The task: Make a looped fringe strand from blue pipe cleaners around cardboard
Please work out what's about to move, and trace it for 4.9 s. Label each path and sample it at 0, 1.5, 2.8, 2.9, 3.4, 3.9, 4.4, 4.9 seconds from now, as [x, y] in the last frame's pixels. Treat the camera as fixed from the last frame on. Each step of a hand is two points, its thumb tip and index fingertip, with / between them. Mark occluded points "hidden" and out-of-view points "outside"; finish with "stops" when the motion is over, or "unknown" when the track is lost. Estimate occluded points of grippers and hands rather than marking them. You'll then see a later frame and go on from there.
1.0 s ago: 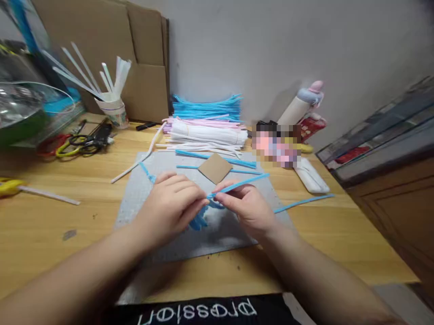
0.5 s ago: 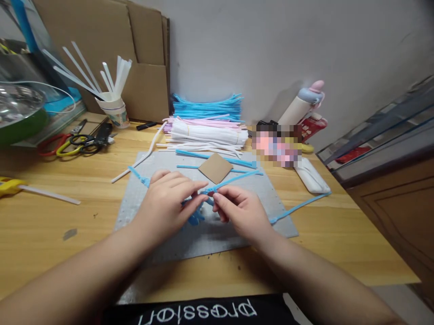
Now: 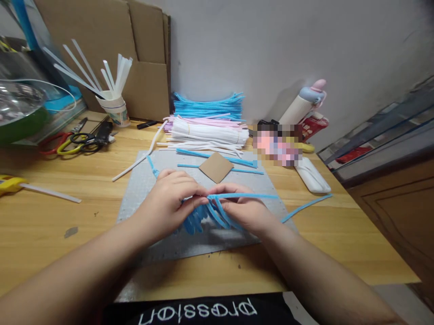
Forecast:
blue looped pipe cleaner fringe strand: [197, 217] [193, 213] [188, 222] [187, 225] [184, 235] [187, 222] [189, 223] [184, 227]
left hand: [206, 198]/[208, 199] [205, 195]/[204, 197] [204, 195]/[204, 197] [203, 196]/[203, 199] [206, 204]/[207, 210] [194, 188]/[193, 193] [200, 191]/[198, 197] [199, 192]/[198, 198]
right hand: [212, 200]/[208, 196] [207, 202]/[210, 196] [214, 202]/[212, 202] [219, 202]/[211, 193] [216, 205]/[215, 210] [200, 200]/[201, 206] [203, 193]/[210, 193] [203, 197]/[206, 194]

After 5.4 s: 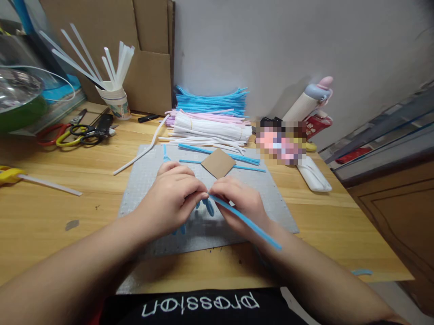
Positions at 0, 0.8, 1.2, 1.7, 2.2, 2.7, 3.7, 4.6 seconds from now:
blue looped pipe cleaner fringe strand: [199, 206] [211, 206] [186, 225] [193, 218] [205, 193] [187, 225] [195, 201] [186, 212]
left hand: [205, 191]/[202, 199] [207, 199]/[204, 208] [199, 186]/[198, 195] [202, 188]/[199, 193] [201, 190]/[198, 196] [202, 190]/[199, 198] [206, 180]/[203, 185] [204, 186]/[204, 188]
right hand: [213, 199]/[207, 198] [218, 209]/[218, 208] [210, 190]/[209, 200] [206, 190]/[210, 191] [206, 197]/[208, 192] [206, 190]/[207, 190] [210, 186]/[207, 187] [213, 181]/[210, 183]

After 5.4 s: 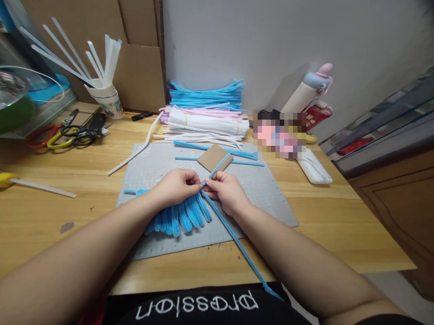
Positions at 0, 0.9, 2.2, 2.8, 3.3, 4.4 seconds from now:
blue looped pipe cleaner fringe strand: [178, 215] [178, 216] [184, 221] [187, 220] [193, 215] [191, 217]
left hand: [204, 187]/[198, 191] [202, 188]/[196, 192] [183, 254]/[188, 200] [173, 211]/[185, 190] [184, 201]/[174, 201] [163, 182]/[163, 183]
right hand: [202, 180]/[208, 182] [205, 180]/[209, 182] [195, 255]/[187, 204] [203, 207]/[194, 195] [209, 203]/[212, 198] [222, 192]/[219, 187]

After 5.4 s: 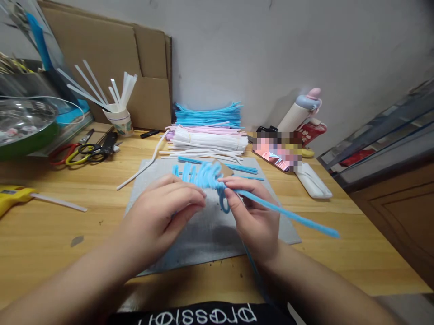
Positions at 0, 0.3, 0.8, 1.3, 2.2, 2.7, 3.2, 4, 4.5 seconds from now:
blue looped pipe cleaner fringe strand: [202, 178] [193, 193] [197, 190] [206, 210] [205, 194] [214, 179] [209, 191] [223, 225] [218, 212]
left hand: [198, 208]/[205, 211] [166, 197]/[188, 199] [183, 227]/[180, 233] [203, 202]/[198, 206] [204, 203]/[204, 205] [206, 196]/[200, 197] [179, 209]/[189, 210] [189, 244]/[205, 239] [203, 212]/[203, 215]
right hand: [227, 193]/[225, 187] [224, 187]/[221, 186] [221, 187]/[219, 186] [220, 205]/[219, 201] [213, 214]/[201, 211] [207, 214]/[204, 222] [266, 235]/[256, 236] [236, 183]/[211, 182] [214, 188]/[196, 191]

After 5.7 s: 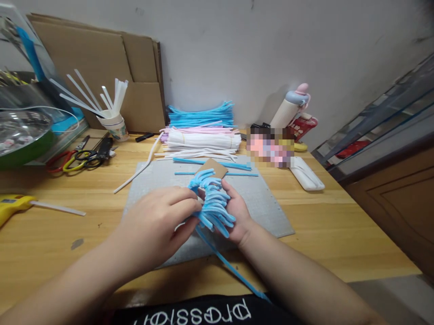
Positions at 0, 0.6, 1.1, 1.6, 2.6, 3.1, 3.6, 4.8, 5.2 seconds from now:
blue looped pipe cleaner fringe strand: [213, 203] [195, 187] [192, 204] [193, 199] [199, 218] [184, 198] [181, 195] [189, 227] [188, 228]
left hand: [199, 215]/[201, 215] [189, 189]/[188, 190] [169, 189]/[175, 190] [178, 204]/[187, 200] [194, 195]/[205, 198] [155, 194]/[158, 200] [164, 183]/[163, 183] [202, 218]/[213, 205] [202, 219]/[213, 208]
right hand: [218, 179]/[207, 186] [190, 211]/[185, 188] [217, 182]/[214, 181] [215, 183]/[212, 181] [204, 197]/[202, 197] [215, 173]/[218, 172] [207, 170]/[210, 171] [221, 213]/[219, 211] [227, 204]/[221, 206]

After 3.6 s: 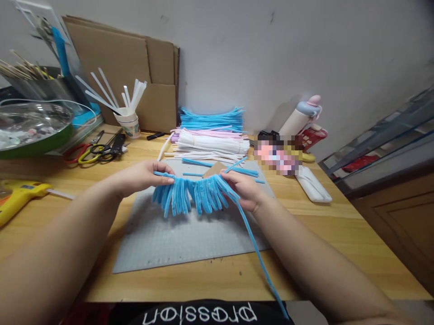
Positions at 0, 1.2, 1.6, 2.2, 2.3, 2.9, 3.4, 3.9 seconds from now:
blue looped pipe cleaner fringe strand: [192, 194] [196, 227] [195, 227] [195, 227] [195, 228] [195, 228] [195, 228] [192, 222]
left hand: [177, 182]/[174, 182] [209, 219]/[220, 207] [209, 220]/[220, 211] [208, 221]/[223, 212] [208, 222]/[223, 215] [209, 222]/[222, 216] [209, 222]/[222, 216] [218, 243]/[226, 225]
right hand: [219, 172]/[221, 174] [228, 216]/[226, 214] [235, 207]/[230, 209] [236, 225]/[237, 231] [236, 223]/[238, 232] [235, 228]/[236, 233] [236, 236]/[229, 232] [235, 239]/[226, 233]

